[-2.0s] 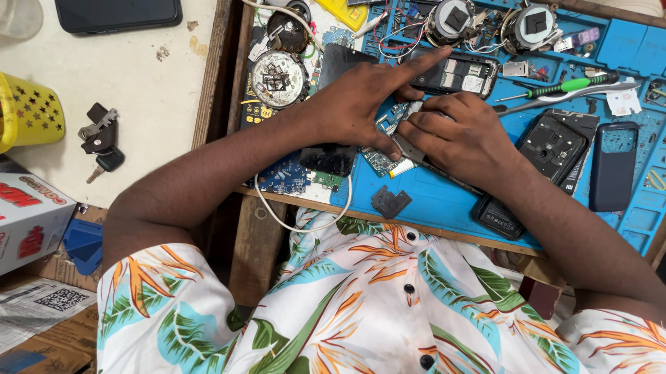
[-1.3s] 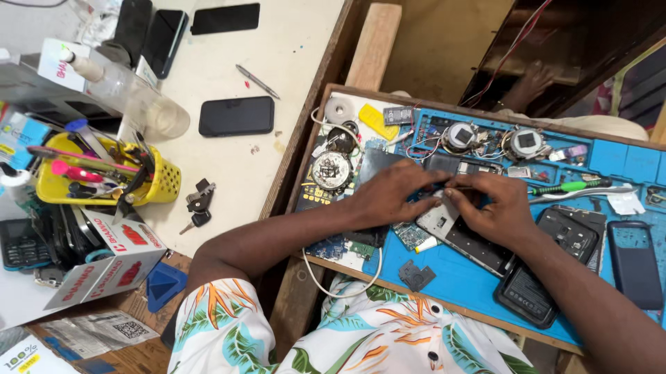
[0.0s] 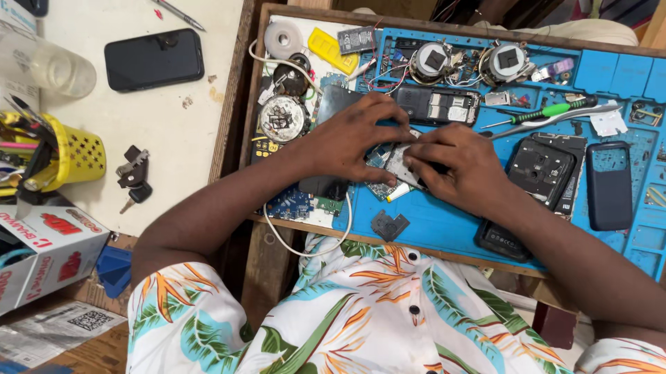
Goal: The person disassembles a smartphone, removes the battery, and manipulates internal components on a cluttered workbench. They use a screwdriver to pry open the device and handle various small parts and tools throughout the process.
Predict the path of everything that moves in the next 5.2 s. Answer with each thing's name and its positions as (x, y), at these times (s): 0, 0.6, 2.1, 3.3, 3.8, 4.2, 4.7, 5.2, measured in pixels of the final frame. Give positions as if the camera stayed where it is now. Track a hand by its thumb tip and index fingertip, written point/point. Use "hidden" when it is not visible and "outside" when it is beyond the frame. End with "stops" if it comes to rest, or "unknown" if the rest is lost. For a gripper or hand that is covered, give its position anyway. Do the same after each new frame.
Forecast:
right hand: (411, 164)/(411, 154) (406, 170)/(405, 158) (404, 176)/(401, 164) (405, 170)/(406, 162) (406, 183)/(400, 173) (405, 176)/(401, 165) (406, 182)/(400, 172) (407, 176)/(403, 166)

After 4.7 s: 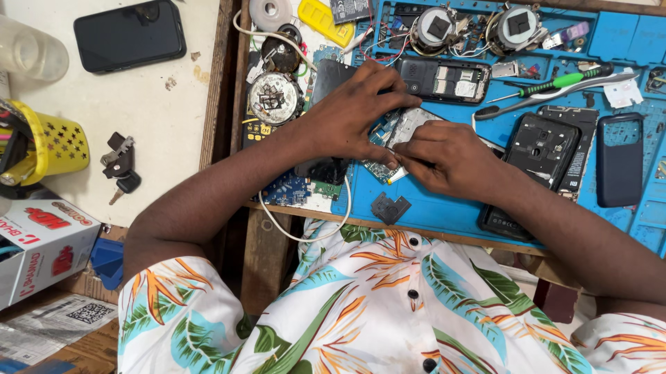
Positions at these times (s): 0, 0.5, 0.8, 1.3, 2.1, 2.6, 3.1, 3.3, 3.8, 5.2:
silver and black phone frame: (439, 148) (440, 149) (439, 149) (439, 150) (440, 149) (439, 151) (436, 153) (438, 155) (443, 133) (447, 157)
black phone with exposed back and battery: (531, 177) (531, 177) (531, 177) (531, 177) (531, 177) (531, 177) (531, 177) (531, 177) (531, 177) (587, 155)
dismantled phone body with white edge: (576, 150) (576, 150) (576, 150) (576, 150) (576, 150) (576, 150) (576, 150) (576, 150) (576, 150) (554, 174)
left hand: (394, 171)/(414, 101) (397, 172)/(417, 102) (396, 173)/(416, 102) (395, 173)/(415, 101) (389, 158)/(417, 98) (399, 159)/(420, 96) (391, 167)/(413, 97) (388, 167)/(407, 98) (400, 126)/(426, 72) (404, 173)/(448, 107)
right hand: (406, 163)/(399, 152) (407, 156)/(403, 145) (407, 160)/(400, 149) (409, 164)/(400, 153) (415, 165)/(397, 150) (416, 157)/(404, 148) (407, 148)/(403, 135) (427, 137)/(424, 128) (435, 125)/(436, 116) (554, 186)/(561, 181)

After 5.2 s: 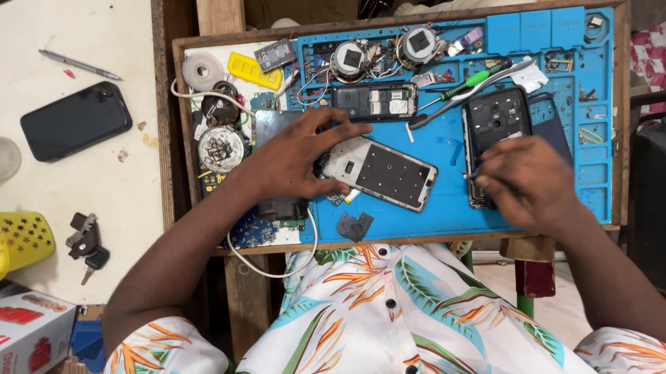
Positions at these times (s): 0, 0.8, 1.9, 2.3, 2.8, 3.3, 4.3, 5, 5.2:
silver and black phone frame: (380, 172) (362, 185) (369, 174) (367, 179) (371, 183) (371, 182) (366, 181) stops
dismantled phone body with white edge: (477, 166) (452, 164) stops
left hand: (346, 195)/(367, 128) (312, 197)/(345, 139) (318, 192)/(344, 119) (314, 196)/(343, 114) (314, 200)/(342, 117) (314, 199)/(345, 120) (323, 196)/(343, 118) (325, 195)/(344, 105) (316, 192)/(341, 99)
right hand: (480, 177)/(483, 171) (330, 187)/(325, 179) (331, 178)/(333, 170) (332, 167)/(331, 155) (326, 178)/(328, 171) (329, 178)/(327, 168) (340, 152)/(344, 145) (340, 150)/(345, 144) (338, 156)/(341, 148)

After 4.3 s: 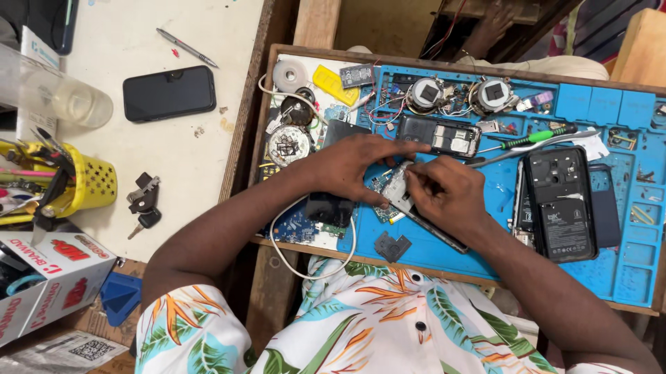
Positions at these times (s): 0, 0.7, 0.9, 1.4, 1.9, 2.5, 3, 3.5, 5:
left hand: (384, 211)/(423, 145) (388, 210)/(428, 133) (381, 205)/(428, 127) (382, 206)/(426, 128) (393, 189)/(413, 141) (393, 168)/(408, 152) (394, 171)/(396, 163) (387, 164)/(384, 152) (376, 151)/(400, 137)

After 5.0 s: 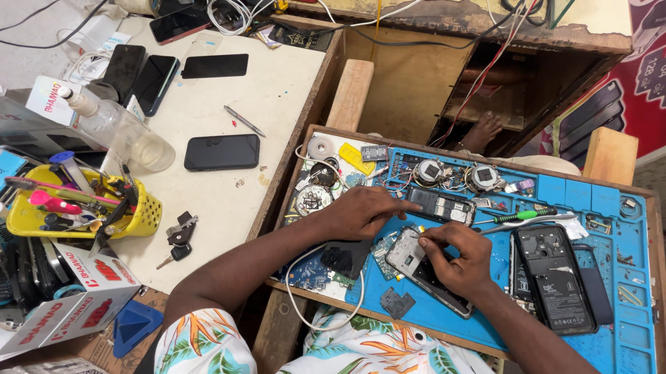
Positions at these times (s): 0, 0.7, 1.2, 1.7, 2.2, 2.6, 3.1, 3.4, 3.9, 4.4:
left hand: (392, 218)/(412, 209) (403, 228)/(408, 218) (396, 219)/(423, 208) (398, 221)/(421, 209) (403, 229)/(419, 211) (402, 230)/(418, 210) (397, 220)/(416, 211) stops

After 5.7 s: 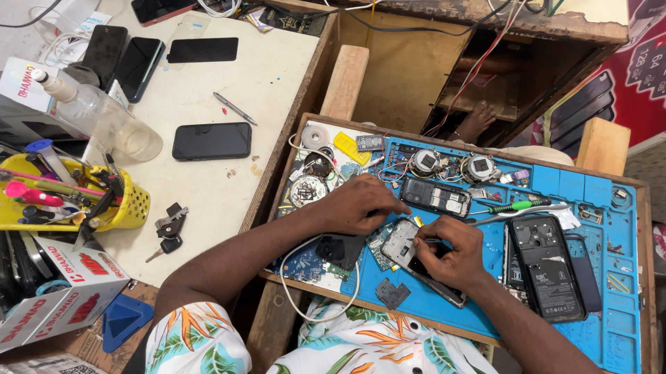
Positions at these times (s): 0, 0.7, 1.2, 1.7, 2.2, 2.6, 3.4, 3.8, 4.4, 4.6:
left hand: (382, 218)/(408, 211) (377, 221)/(408, 214) (373, 278)/(409, 216) (370, 276)/(407, 220) (369, 276)/(403, 224) (380, 274)/(403, 225) (380, 277)/(399, 225) stops
right hand: (419, 239)/(421, 237) (418, 241)/(422, 238) (419, 244)/(424, 242) (414, 238)/(417, 231) (407, 242)/(407, 235) (405, 242)/(406, 236) (406, 242)/(410, 236) (405, 246)/(410, 241) (404, 250)/(407, 244) (406, 240)/(411, 235)

